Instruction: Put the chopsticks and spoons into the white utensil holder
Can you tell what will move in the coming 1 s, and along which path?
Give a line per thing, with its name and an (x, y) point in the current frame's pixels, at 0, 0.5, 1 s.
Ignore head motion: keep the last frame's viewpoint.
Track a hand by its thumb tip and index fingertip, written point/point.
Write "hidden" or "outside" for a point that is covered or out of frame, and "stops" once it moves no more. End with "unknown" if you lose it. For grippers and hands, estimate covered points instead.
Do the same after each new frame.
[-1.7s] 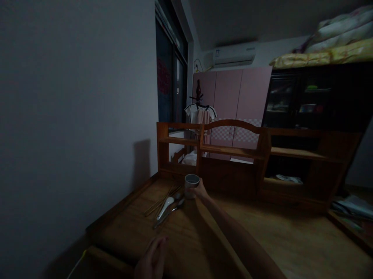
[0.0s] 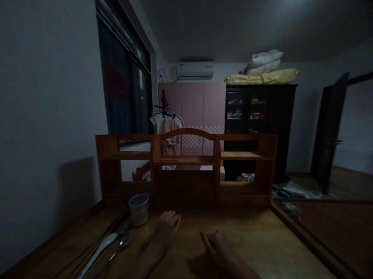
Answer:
left hand: (179, 215)/(178, 223) (180, 220)/(173, 237) (182, 222)/(175, 239)

